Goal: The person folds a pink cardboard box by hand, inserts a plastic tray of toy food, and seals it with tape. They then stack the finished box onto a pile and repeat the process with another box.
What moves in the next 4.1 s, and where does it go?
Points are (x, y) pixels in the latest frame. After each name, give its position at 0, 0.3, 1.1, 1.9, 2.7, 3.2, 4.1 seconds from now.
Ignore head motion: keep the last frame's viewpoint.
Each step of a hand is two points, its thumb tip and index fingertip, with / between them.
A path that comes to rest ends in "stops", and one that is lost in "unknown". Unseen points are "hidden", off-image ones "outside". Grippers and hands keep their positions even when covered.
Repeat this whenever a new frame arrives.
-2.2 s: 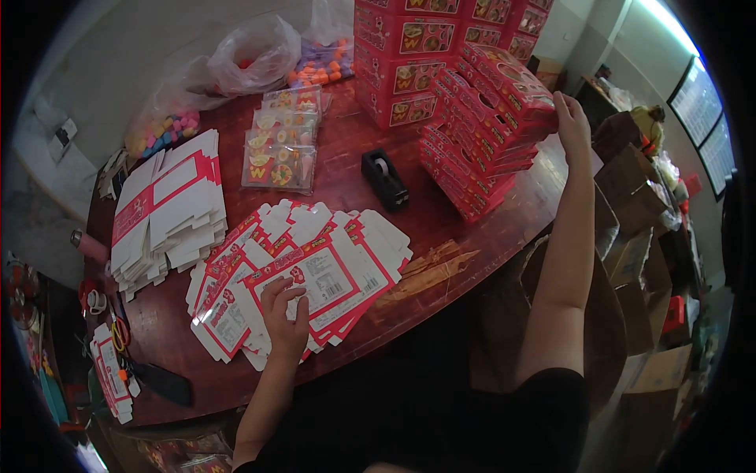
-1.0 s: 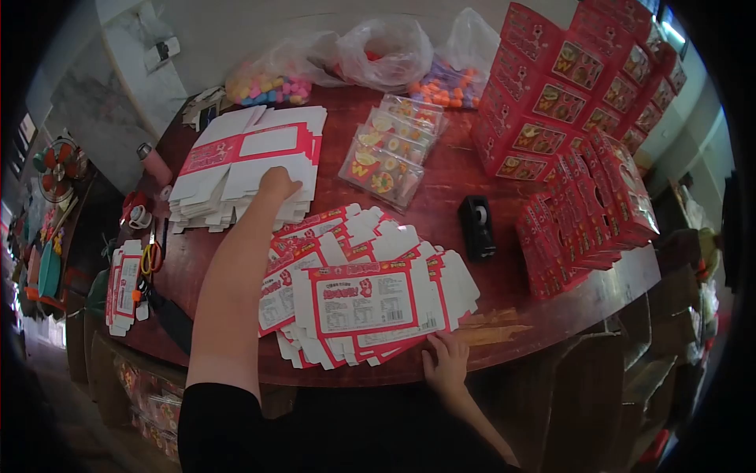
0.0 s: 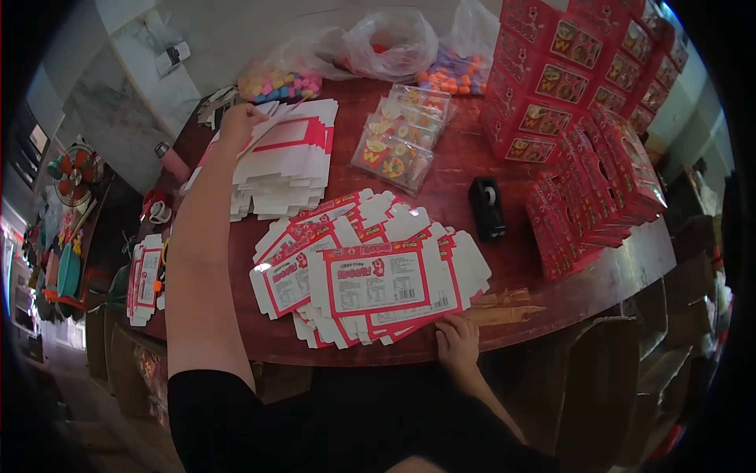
large pink display box with bear lid: (250, 136) (241, 95) (301, 246) (358, 165) (409, 204) (387, 216) (397, 262)
flat pink and white box blank: (291, 137) (285, 139) (274, 230) stops
left hand: (264, 118)/(258, 121) (186, 64)/(185, 67) (265, 252)/(243, 254) (300, 201)/(276, 164) (365, 249)/(366, 253) (391, 286)/(383, 268) (338, 187)/(360, 198)
right hand: (441, 333)/(441, 324) (445, 328)/(447, 316) (312, 202)/(308, 195) (456, 136)/(438, 82) (485, 74)/(522, 54) (459, 86)/(474, 88) (369, 292)/(403, 272)

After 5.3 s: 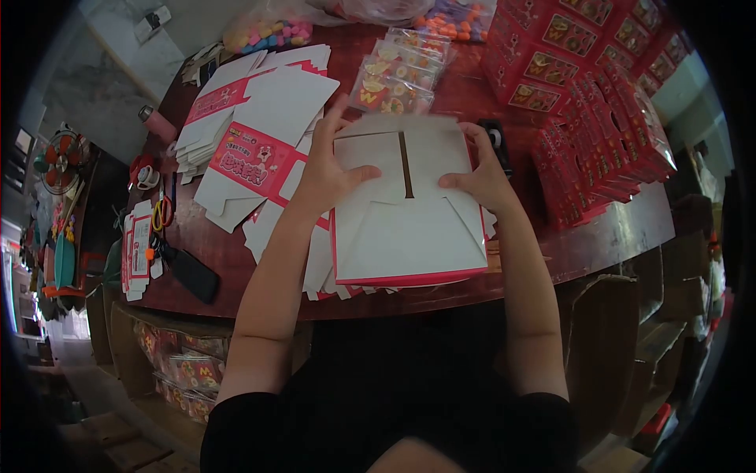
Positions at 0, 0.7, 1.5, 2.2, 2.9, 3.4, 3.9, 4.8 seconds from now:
large pink display box with bear lid: (405, 201) (409, 208) (338, 155) (439, 136) stops
bunch of four small pink toy food boxes: (630, 127) (630, 127) (630, 127) (630, 127) (618, 157) (528, 277) (549, 187) (400, 186)
left hand: (379, 173)/(357, 110) (377, 156)/(361, 132) (226, 160)/(254, 143) (503, 100)/(500, 76) (613, 180)/(567, 100) (489, 319)/(509, 241) (458, 295)/(489, 187) (425, 273)/(427, 242)
right hand: (440, 182)/(455, 124) (432, 177)/(438, 130) (481, 202)/(468, 181) (695, 159)/(685, 142) (655, 241)/(654, 185) (514, 324)/(521, 278) (553, 262)/(563, 185) (383, 216)/(394, 154)

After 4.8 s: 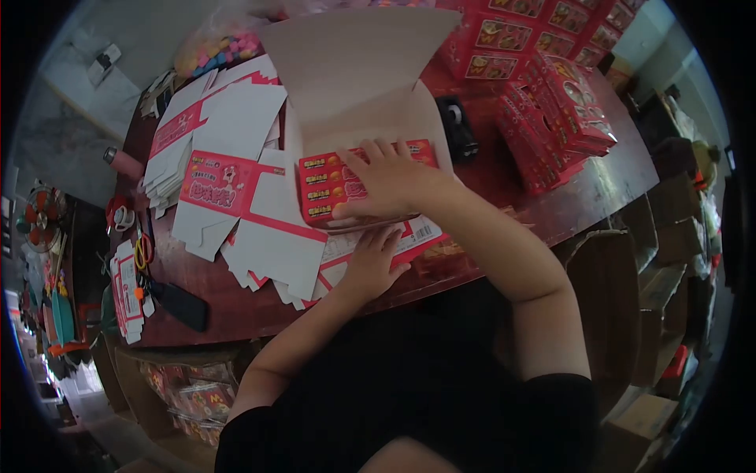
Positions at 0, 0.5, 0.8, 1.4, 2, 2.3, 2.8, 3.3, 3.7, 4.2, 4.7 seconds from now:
bunch of four small pink toy food boxes: (360, 181) (367, 175) (368, 168) (381, 175) (371, 174) (371, 174) (371, 174) (371, 174) (371, 174) (371, 174) (372, 185)
bunch of four small pink toy food boxes: (567, 109) (567, 109) (567, 109) (567, 109) (576, 112) (583, 117) (524, 233) (526, 230) (521, 234) (591, 182) (358, 92)
left hand: (405, 264)/(401, 232) (414, 264)/(422, 251) (361, 216)/(360, 199) (372, 183)/(355, 145) (574, 110)/(565, 119) (570, 99)/(560, 108) (510, 277)/(508, 202) (502, 270)/(497, 205) (499, 270)/(497, 216) (433, 196)/(409, 126) (395, 186)/(365, 152)
right hand: (347, 214)/(349, 149) (347, 186)/(356, 144) (349, 183)/(358, 148) (615, 90)/(626, 85) (588, 106)/(577, 122) (595, 139)/(594, 130) (502, 299)/(537, 242) (516, 287)/(541, 228) (514, 284)/(566, 235) (568, 256)/(580, 191) (363, 113)/(335, 40)

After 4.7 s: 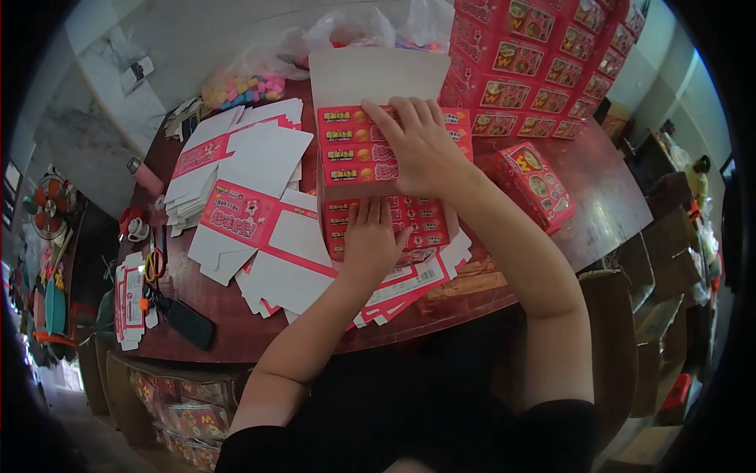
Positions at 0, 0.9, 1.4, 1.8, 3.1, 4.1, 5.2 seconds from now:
large pink display box with bear lid: (384, 195) (360, 192) (361, 273) (360, 274) (398, 221) (369, 210) (372, 224)
bunch of four small pink toy food boxes: (387, 227) (416, 252) (416, 252) (416, 252) (416, 252) (416, 252) hidden
bunch of four small pink toy food boxes: (384, 147) (379, 164) hidden hidden (388, 217) (365, 183) hidden
left hand: (406, 229)/(382, 198) (324, 94)/(300, 103) (351, 238)/(342, 228) (356, 185)/(346, 180) (329, 216)/(338, 200) (326, 185)/(311, 158) (356, 284)/(358, 245)
right hand: (386, 165)/(371, 102) (377, 201)/(352, 136) (399, 333)/(382, 330) (415, 324)/(400, 307) (396, 194)/(390, 168) (411, 176)/(411, 152) (418, 273)/(409, 234)

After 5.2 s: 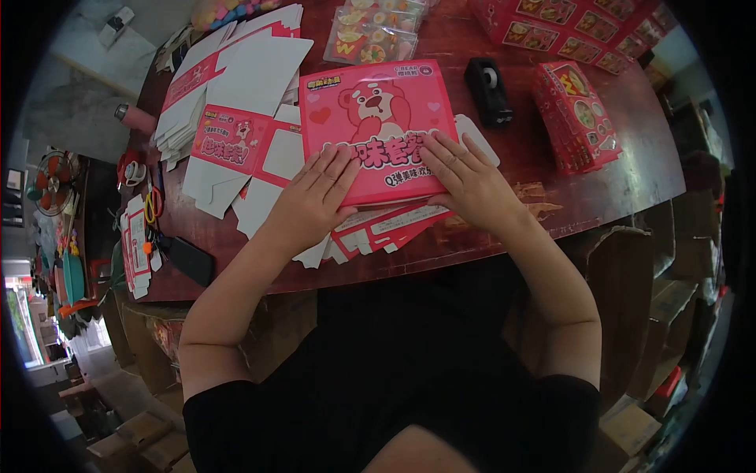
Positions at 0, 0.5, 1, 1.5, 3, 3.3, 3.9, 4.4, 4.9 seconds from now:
large pink display box with bear lid: (378, 136) (381, 138) (381, 136) (382, 132) (402, 119) stops
left hand: (356, 211)/(358, 164) (337, 222)/(335, 201) (330, 213)/(334, 203) (325, 214)/(324, 206) (418, 174)/(424, 166) (422, 181)/(434, 162) (440, 172)/(443, 157) (441, 174)/(456, 152) (435, 186)/(435, 164)
right hand: (435, 200)/(424, 151) (448, 201)/(444, 180) (445, 194)/(441, 185) (448, 193)/(443, 187) (507, 114)/(504, 117) (509, 129)/(506, 127) (460, 171)/(487, 136) (455, 174)/(484, 140) (510, 105)/(514, 105)

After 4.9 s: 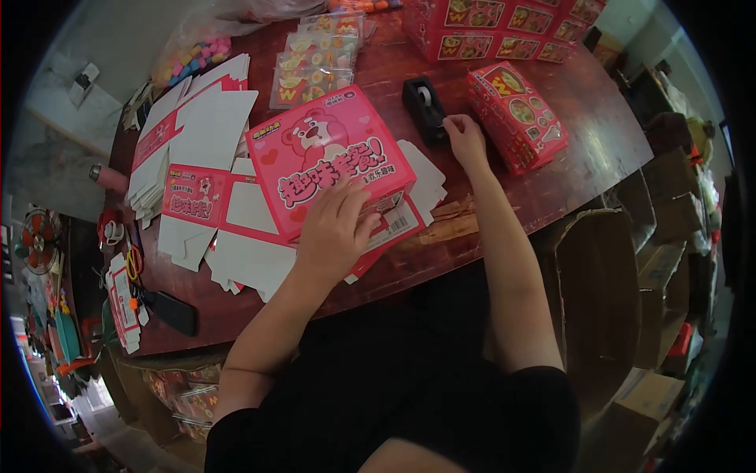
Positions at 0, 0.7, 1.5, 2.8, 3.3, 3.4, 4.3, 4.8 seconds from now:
large pink display box with bear lid: (331, 163) (329, 154) (318, 160) (326, 139) outside outside hidden hidden
left hand: (371, 215)/(366, 195) (325, 220)/(318, 207) (317, 233)/(309, 209) (284, 219)/(278, 185) (355, 246)/(342, 208) (359, 262)/(348, 231) (366, 263)/(358, 238) (365, 262)/(356, 238)
right hand: (445, 120)/(451, 119) (446, 125)/(445, 125) (331, 227)/(340, 183) (414, 158)/(410, 138) (582, 20)/outside outside unknown

